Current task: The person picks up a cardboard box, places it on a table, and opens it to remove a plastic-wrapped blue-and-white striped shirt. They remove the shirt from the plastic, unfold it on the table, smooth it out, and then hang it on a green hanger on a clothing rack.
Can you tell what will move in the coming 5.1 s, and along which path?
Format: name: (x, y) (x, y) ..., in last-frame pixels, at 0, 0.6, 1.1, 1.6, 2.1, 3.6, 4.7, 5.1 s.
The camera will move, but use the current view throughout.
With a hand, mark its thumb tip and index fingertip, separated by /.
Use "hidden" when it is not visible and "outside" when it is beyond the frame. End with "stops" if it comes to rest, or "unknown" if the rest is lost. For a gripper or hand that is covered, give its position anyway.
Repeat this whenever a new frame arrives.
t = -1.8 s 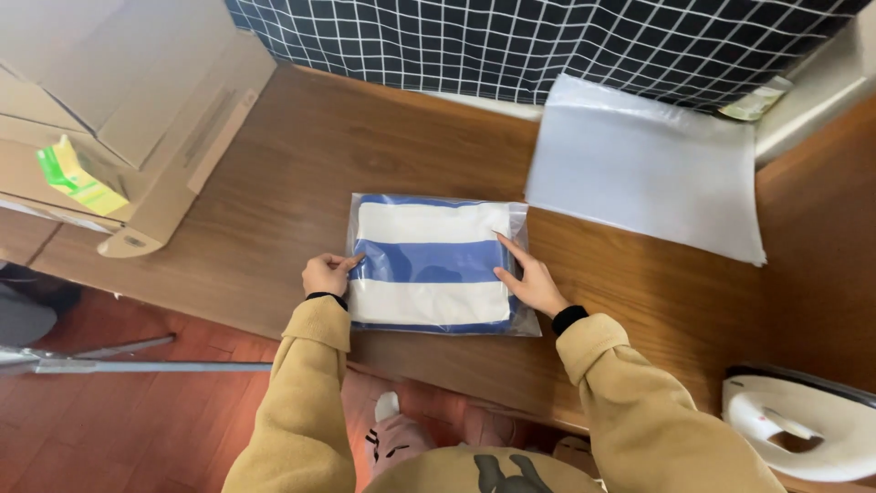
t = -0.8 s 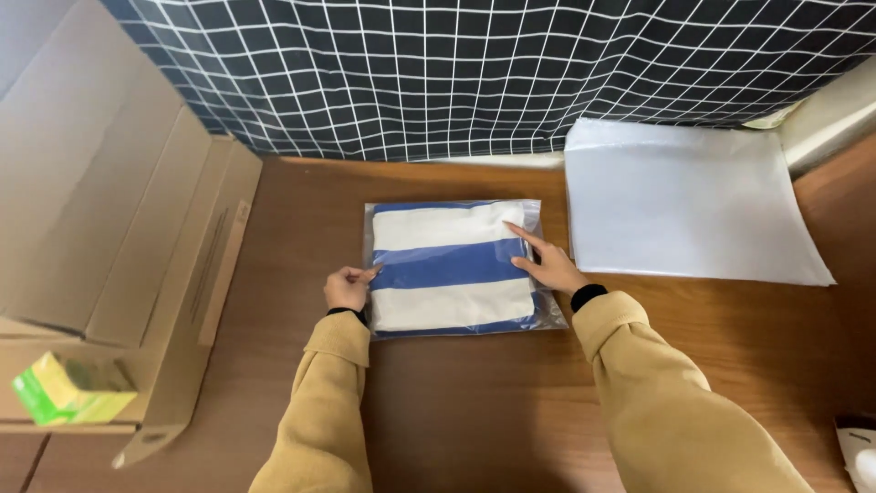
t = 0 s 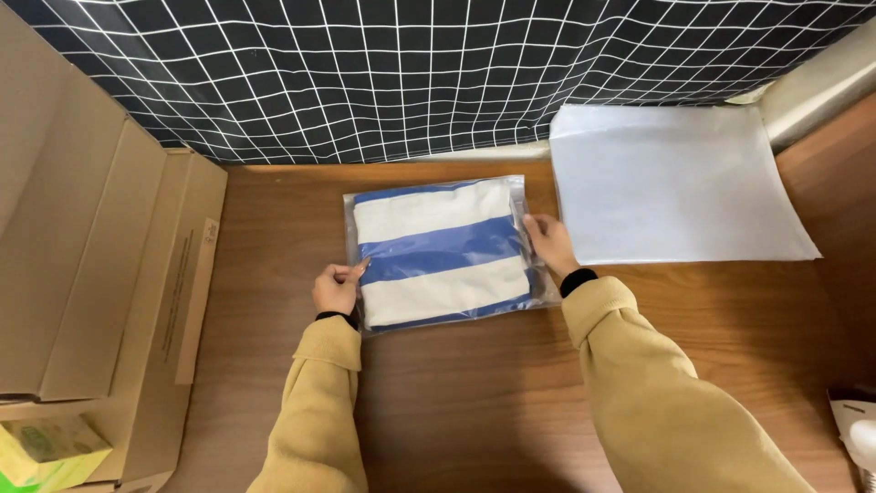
blue-and-white striped shirt: (441, 252) (446, 268) (454, 237) (455, 212) (503, 306) outside (374, 346) (396, 317)
clear plastic zip bag: (446, 253) (448, 258) (448, 254) (443, 244) (447, 249) (419, 308) (360, 293) (363, 285)
left hand: (364, 268)/(356, 273) (368, 270)/(358, 276) (369, 266)/(358, 271) (357, 248)/(347, 249) (395, 294)/(393, 285) (454, 383)/(440, 384) (281, 348)/(279, 350) (282, 334)/(283, 338)
right hand: (526, 213)/(529, 217) (535, 232)/(537, 234) (535, 233)/(547, 229) (525, 229)/(529, 229) (535, 252)/(535, 249) (519, 379)/(500, 374) (469, 253)/(478, 244) (459, 255)/(465, 263)

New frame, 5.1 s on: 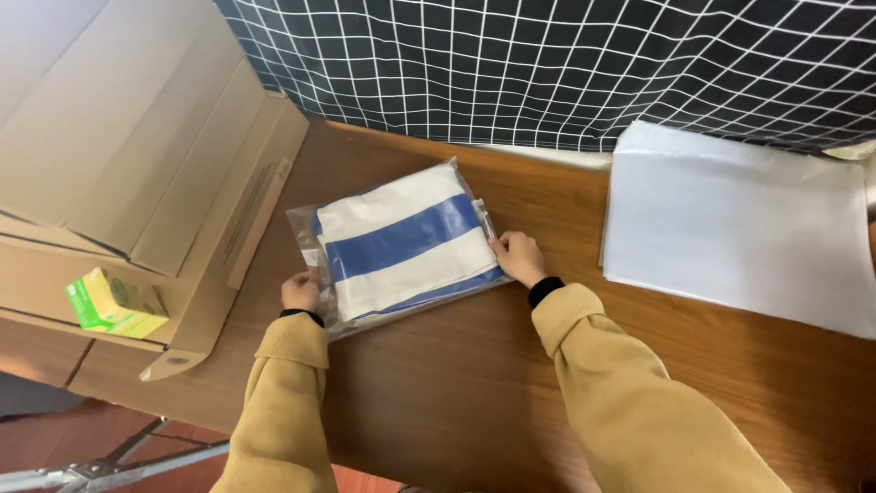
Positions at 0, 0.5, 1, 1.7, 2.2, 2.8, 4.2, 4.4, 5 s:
blue-and-white striped shirt: (407, 241) (467, 219) (490, 210) (476, 206) stops
clear plastic zip bag: (398, 246) (461, 221) (483, 211) (485, 216) (483, 213) (487, 225) (471, 277) stops
left hand: (319, 272)/(320, 276) (370, 233)/(371, 233) (385, 211)/(373, 206) (413, 279)/(404, 248) (405, 265)/(411, 259) (394, 207)/(391, 226) (375, 367)/(373, 370) (381, 363)/(396, 370) (578, 388)/(566, 403)
right hand: (492, 240)/(497, 250) (559, 238)/(555, 247) (573, 230)/(586, 233) (563, 280)/(572, 250) (567, 274)/(575, 272) (579, 222)/(567, 234) (566, 385)/(559, 390) (569, 378)/(563, 400) (572, 380)/(562, 396)

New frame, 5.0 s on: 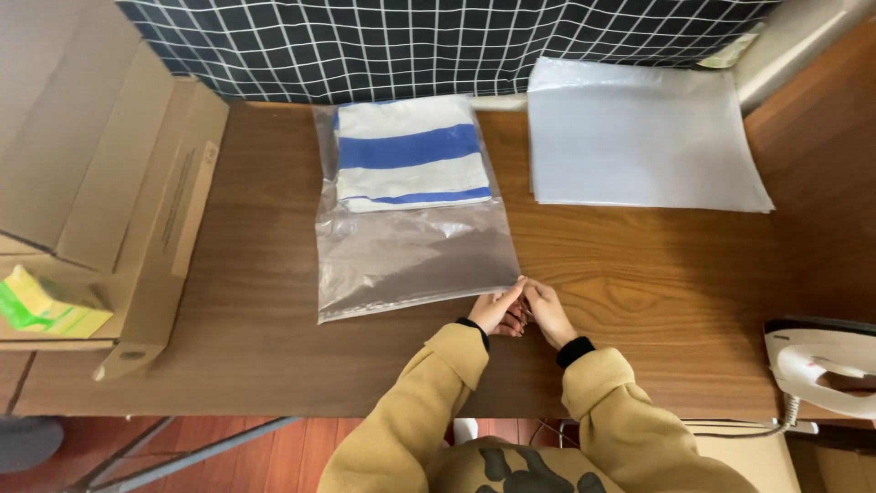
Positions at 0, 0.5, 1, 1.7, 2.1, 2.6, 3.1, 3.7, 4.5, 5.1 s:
clear plastic zip bag: (413, 210) (412, 207) (413, 206) (411, 208) (412, 209) (415, 211) (416, 208) (430, 209) (444, 201) (434, 202)
left hand: (528, 282)/(523, 303) (516, 276)/(513, 295) (472, 278)/(475, 296) (364, 301)/(368, 319) (340, 309)/(345, 326) (328, 318)/(338, 334) (382, 305)/(362, 300) (425, 292)/(419, 295) (417, 211)/(411, 215) (353, 121)/(348, 126)
right hand: (524, 282)/(518, 297) (519, 273)/(511, 290) (525, 271)/(524, 291) (532, 270)/(536, 294) (534, 270)/(539, 294) (547, 267)/(515, 280) (501, 282)/(497, 289) (512, 278)/(501, 304) (464, 200)/(473, 196) (442, 163)/(448, 184)

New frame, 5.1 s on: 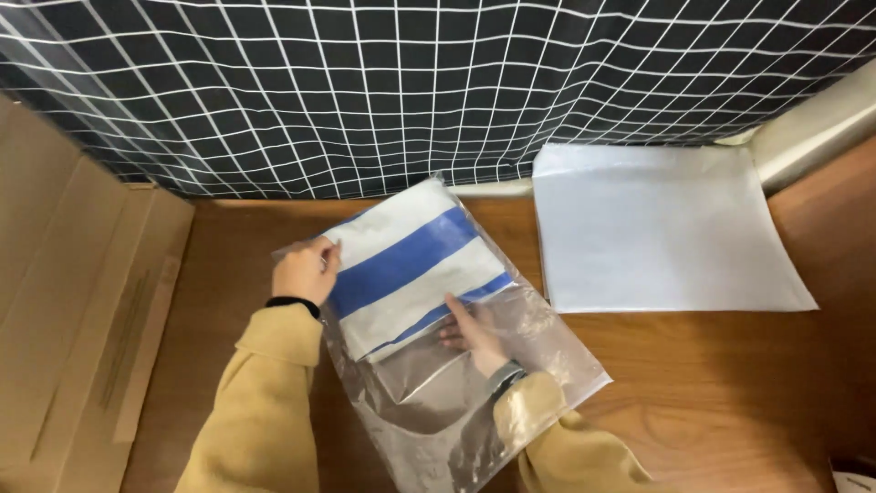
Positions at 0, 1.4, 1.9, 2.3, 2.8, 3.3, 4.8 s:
blue-and-white striped shirt: (411, 268) (432, 346) (426, 344) (463, 350) (507, 353) (501, 350) (602, 351)
clear plastic zip bag: (438, 336) (486, 376) (475, 371) (405, 335) (409, 330) (412, 335) (409, 328)
left hand: (337, 252)/(332, 254) (356, 281)/(345, 282) (326, 286)/(322, 283) (249, 299)/(247, 298) (264, 288)/(268, 293) (395, 295)/(392, 273) (431, 315)/(437, 290)
right hand: (446, 297)/(453, 310) (474, 340)/(490, 333) (465, 322)/(482, 326) (511, 330)/(516, 315) (565, 356)/(558, 340) (567, 341)/(585, 337) (675, 344)/(674, 331)

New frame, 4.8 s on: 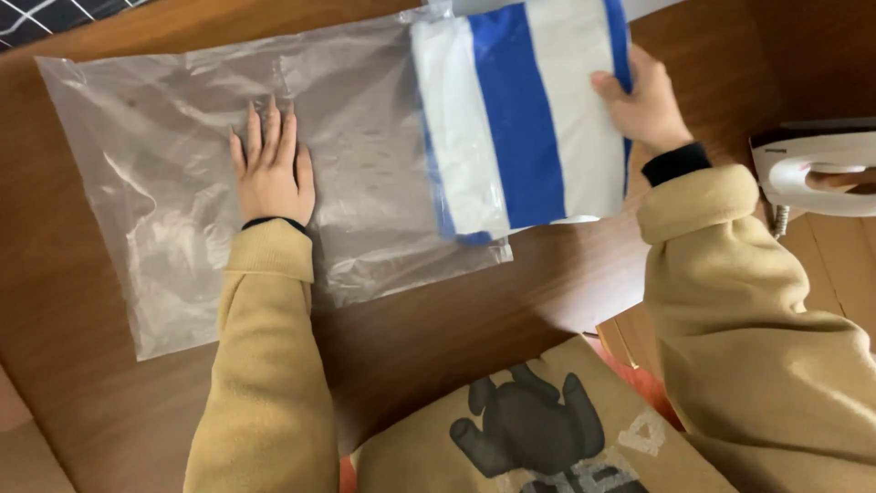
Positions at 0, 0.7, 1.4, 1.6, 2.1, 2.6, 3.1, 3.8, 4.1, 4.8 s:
blue-and-white striped shirt: (520, 116) (645, 131) (638, 141) stops
clear plastic zip bag: (281, 175) (291, 173) (281, 173) (277, 171) (289, 158) (278, 203) (311, 243) (306, 238) (320, 246) (296, 276)
left hand: (300, 147)/(293, 111) (301, 146)/(295, 108) (285, 133)/(271, 95) (267, 121)/(228, 73) (312, 211)/(304, 175) (338, 307)/(324, 276) (344, 402)/(351, 399) (368, 371)/(390, 370) (365, 373)/(384, 378) (301, 450)/(321, 463)
right hand: (599, 73)/(598, 57) (723, 109)/(732, 89) (490, 141)/(494, 121) (469, 136)/(469, 137) (466, 110)/(459, 122) (428, 227)/(426, 236) (401, 340)/(407, 341) (371, 404)/(394, 404) (372, 392)/(396, 403) (386, 322)/(408, 340)

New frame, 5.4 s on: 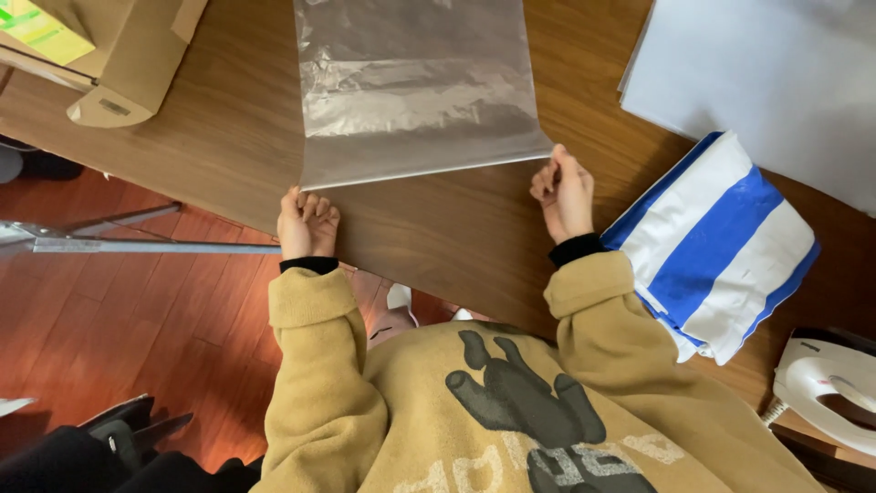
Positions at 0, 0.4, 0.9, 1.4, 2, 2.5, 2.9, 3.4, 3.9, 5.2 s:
clear plastic zip bag: (418, 75) (425, 58) (411, 68) (437, 116) (432, 119) (430, 122) (452, 109) (452, 101) (453, 107) (449, 100)
left hand: (297, 186)/(297, 212) (332, 183)/(333, 203) (444, 225)/(442, 244) (444, 173)/(446, 166) (468, 199)/(483, 160) (367, 194)/(348, 157) (363, 156)/(357, 119) (378, 111)/(367, 74) (457, 95)/(455, 64) (470, 16)/outside
right hand: (556, 143)/(553, 172) (554, 130)/(520, 142) (473, 155)/(470, 136) (575, 128)/(585, 117) (484, 172)/(475, 137) (540, 157)/(551, 123) (547, 162)/(569, 133) (511, 115)/(537, 78) (488, 92)/(492, 60) (479, 17)/outside

